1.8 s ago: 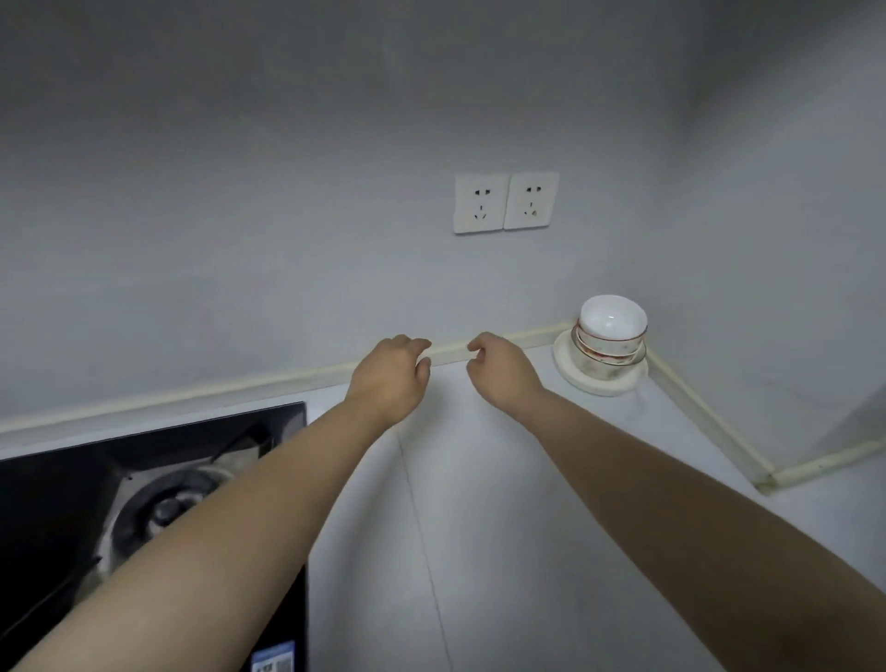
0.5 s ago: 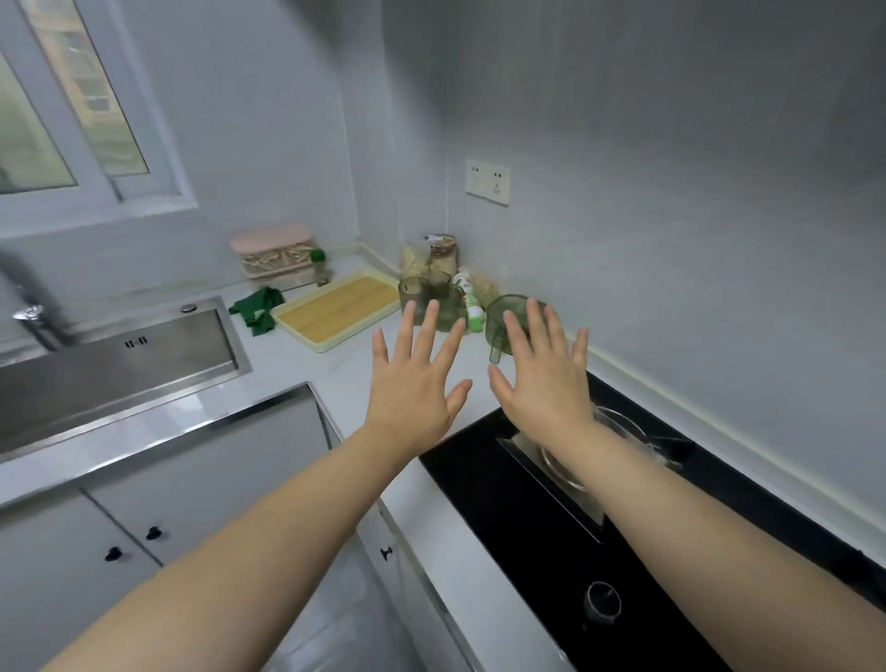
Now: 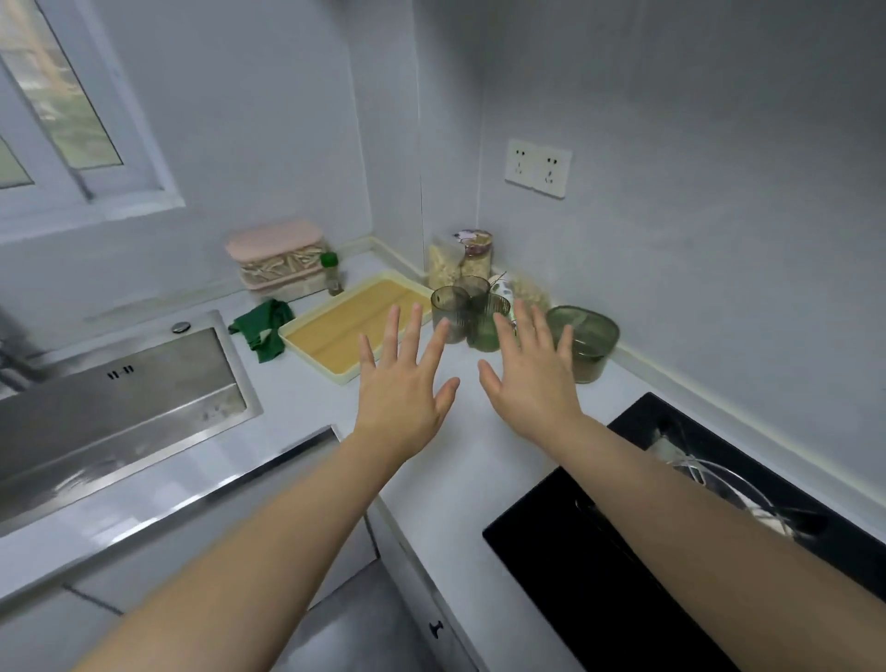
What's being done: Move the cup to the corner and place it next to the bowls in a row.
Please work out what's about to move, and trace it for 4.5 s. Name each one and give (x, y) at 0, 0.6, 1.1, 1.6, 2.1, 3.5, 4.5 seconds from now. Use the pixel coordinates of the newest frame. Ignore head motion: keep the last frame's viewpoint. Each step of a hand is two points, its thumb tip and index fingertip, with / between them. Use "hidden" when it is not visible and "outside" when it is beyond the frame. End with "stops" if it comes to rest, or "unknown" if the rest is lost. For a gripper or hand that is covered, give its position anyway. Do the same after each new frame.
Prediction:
gray ribbed glass cup: (450, 312) (450, 312) (450, 312) (451, 310) (428, 331) (756, 555) hidden
green ribbed glass cup: (487, 324) (487, 324) (487, 324) (487, 327) (471, 346) (869, 638) hidden
left hand: (455, 376)/(437, 326) (401, 312)/(401, 270) (440, 314)/(439, 273) (453, 310)/(455, 280) (423, 330)/(443, 302) (762, 599)/(844, 510) unknown
right hand: (482, 357)/(500, 309) (431, 304)/(454, 284) (471, 319)/(496, 285) (467, 321)/(492, 290) (448, 336)/(472, 305) (826, 606)/outside unknown

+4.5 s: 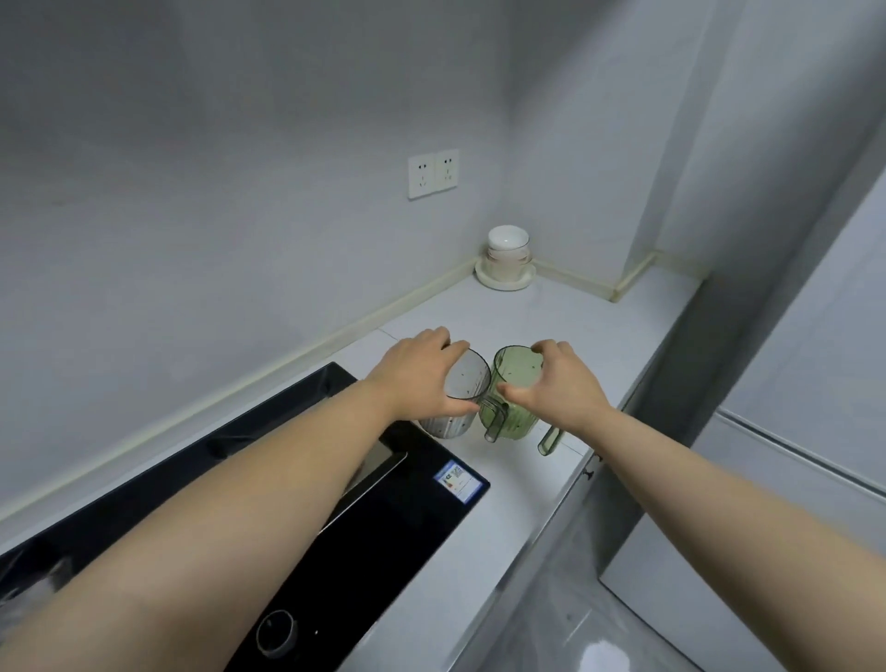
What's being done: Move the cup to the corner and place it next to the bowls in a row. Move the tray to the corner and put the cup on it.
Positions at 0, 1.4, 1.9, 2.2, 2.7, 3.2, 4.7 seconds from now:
gray ribbed glass cup: (458, 392) (498, 301) (536, 285) (542, 280) (545, 275) (545, 271) (601, 285)
green ribbed glass cup: (515, 391) (526, 300) (560, 281) (557, 278) (555, 276) (557, 272) hidden
left hand: (482, 400)/(468, 334) (503, 307)/(486, 276) (545, 287)/(528, 263) (549, 280)/(534, 256) (553, 277)/(537, 253) (553, 274)/(535, 246) (311, 413)/(251, 357)
right hand: (494, 381)/(532, 343) (523, 289)/(536, 272) (558, 272)/(568, 255) (555, 270)/(564, 250) (552, 266)/(565, 248) (560, 258)/(572, 245) (326, 389)/(305, 339)

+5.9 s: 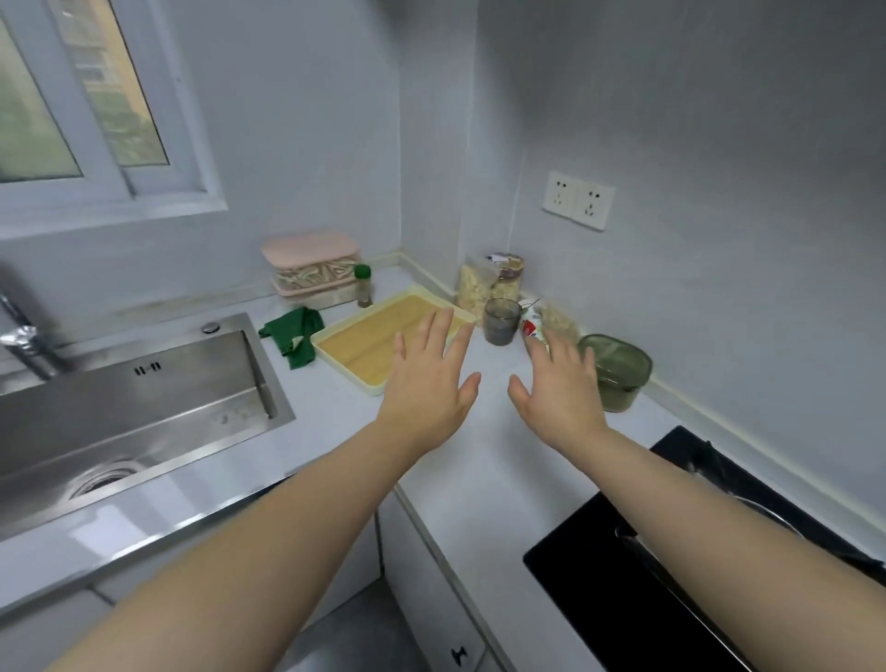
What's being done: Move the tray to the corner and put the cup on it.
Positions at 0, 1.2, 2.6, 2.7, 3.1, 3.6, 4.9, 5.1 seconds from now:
wood-pattern tray with cream rim: (388, 341) (388, 341) (397, 349) (396, 348) (397, 348) (437, 361) outside outside
left hand: (476, 367)/(466, 316) (364, 308)/(373, 287) (356, 335)/(355, 345) (359, 331)/(360, 341) (357, 324)/(353, 339) (390, 322)/(386, 341) outside outside
right hand: (513, 374)/(530, 333) (398, 314)/(420, 304) (441, 355)/(449, 363) (439, 352)/(447, 363) (446, 351)/(454, 359) (503, 380)/(507, 385) unknown

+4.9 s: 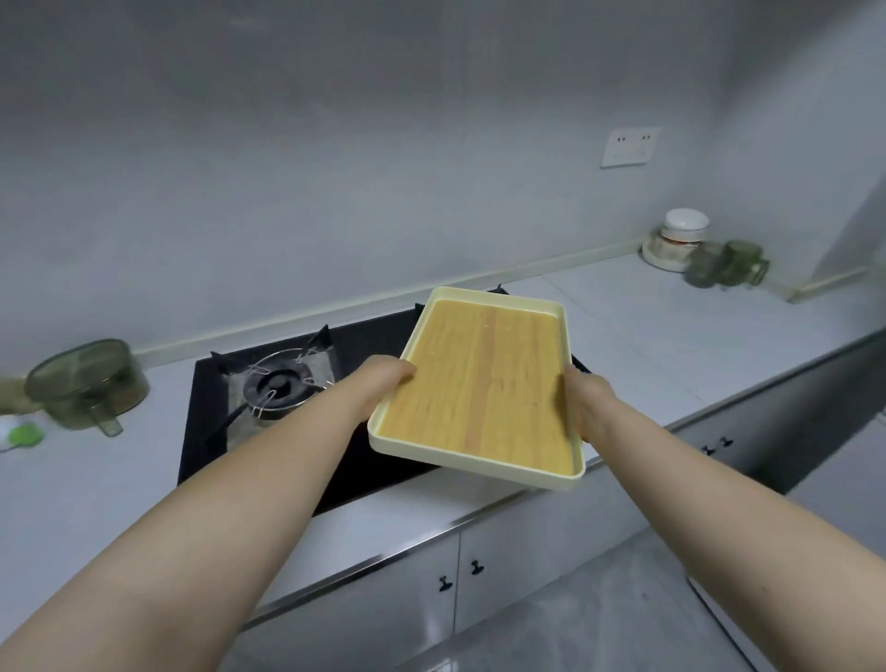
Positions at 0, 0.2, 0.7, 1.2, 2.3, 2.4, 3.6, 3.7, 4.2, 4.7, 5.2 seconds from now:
wood-pattern tray with cream rim: (485, 382) (532, 346) (627, 297) (644, 278) (633, 268) (632, 268) stops
left hand: (414, 370)/(413, 373) (465, 331)/(465, 331) (544, 272)/(547, 279) (588, 275)/(576, 277) (625, 291)/(619, 291) (621, 294)/(615, 294) (617, 293)/(615, 299) (626, 290)/(626, 295) (700, 265)/(698, 258) (729, 261)/(722, 234) (728, 256)/(722, 232)
right hand: (566, 367)/(556, 380) (617, 340)/(601, 350) (693, 314)/(677, 308) (690, 283)/(679, 280) (653, 278)/(649, 280) (652, 281)/(649, 282) (662, 286)/(659, 293) (673, 283)/(669, 288) (761, 249)/(754, 252) (735, 261)/(739, 237) (737, 259)/(733, 242)

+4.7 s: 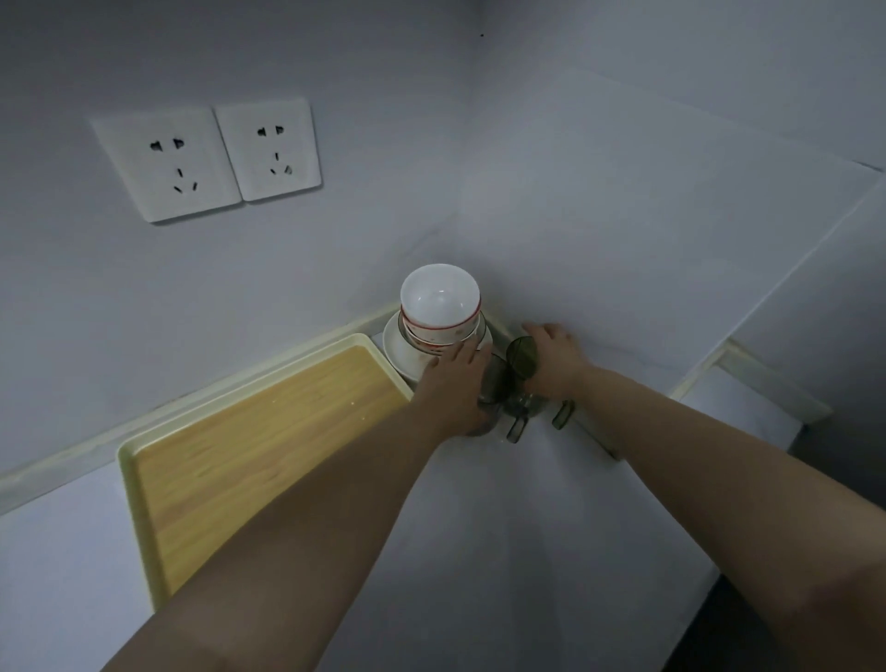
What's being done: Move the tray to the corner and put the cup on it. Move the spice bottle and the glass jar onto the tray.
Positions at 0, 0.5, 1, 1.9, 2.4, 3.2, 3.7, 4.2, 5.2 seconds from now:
gray ribbed glass cup: (493, 392) (483, 398) (372, 408) (307, 372) (313, 367) (317, 358) (314, 367) (314, 367) hidden
green ribbed glass cup: (526, 373) (527, 386) (424, 403) (336, 352) (333, 343) (331, 342) (306, 387) (306, 387) hidden
left hand: (495, 407)/(488, 337) (487, 414)/(481, 343) (366, 434)/(363, 354) (288, 388)/(272, 328) (289, 381)/(274, 327) (305, 373)/(269, 315) (251, 369)/(225, 304) outside unknown
right hand: (515, 388)/(526, 324) (512, 398)/(514, 342) (417, 416)/(402, 357) (335, 372)/(322, 309) (347, 358)/(316, 296) (341, 348)/(331, 296) (318, 343)/(296, 284) outside unknown

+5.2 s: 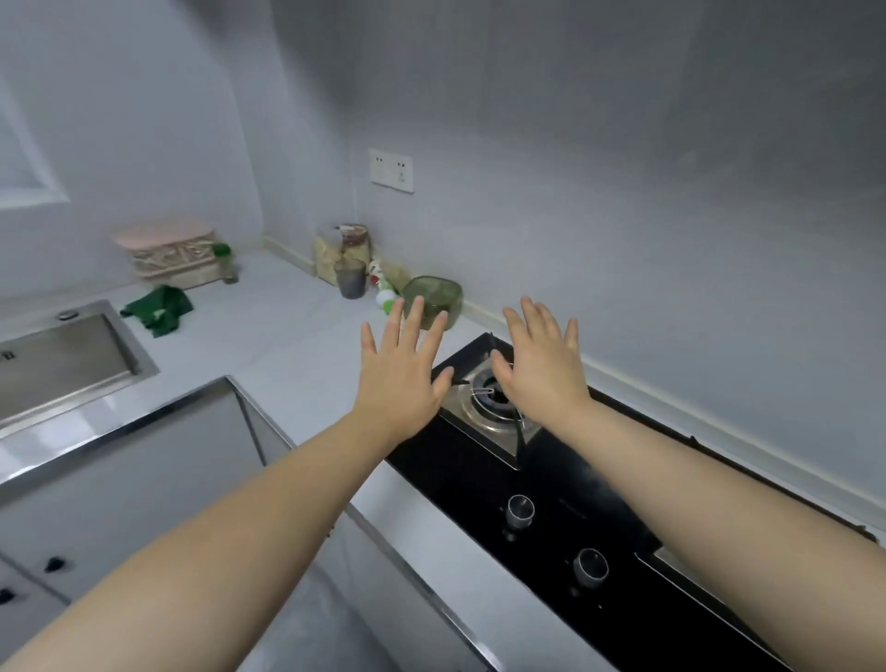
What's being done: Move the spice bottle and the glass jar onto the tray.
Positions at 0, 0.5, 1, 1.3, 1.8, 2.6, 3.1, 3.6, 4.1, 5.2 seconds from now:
spice bottle with green cap: (226, 263) (226, 263) (226, 263) (226, 263) (226, 263) (226, 263) (229, 267) (232, 270) (256, 267) (424, 355)
gray glass jar with spoon: (350, 278) (350, 278) (350, 278) (350, 278) (347, 279) (304, 296) (270, 291) (277, 289) (299, 280) (472, 404)
left hand: (450, 364)/(439, 308) (341, 284)/(331, 247) (294, 260)/(290, 232) (273, 255)/(278, 231) (300, 261)/(306, 239) (250, 267)/(256, 244) (221, 256)/(231, 237) (220, 255)/(228, 254) (246, 253)/(255, 249) (424, 319)/(439, 312)
right hand: (493, 347)/(507, 304) (382, 275)/(396, 254) (329, 273)/(339, 248) (313, 262)/(326, 239) (319, 262)/(335, 240) (273, 271)/(287, 255) (240, 268)/(250, 250) (247, 268)/(257, 249) (261, 259)/(277, 239) (403, 368)/(453, 340)

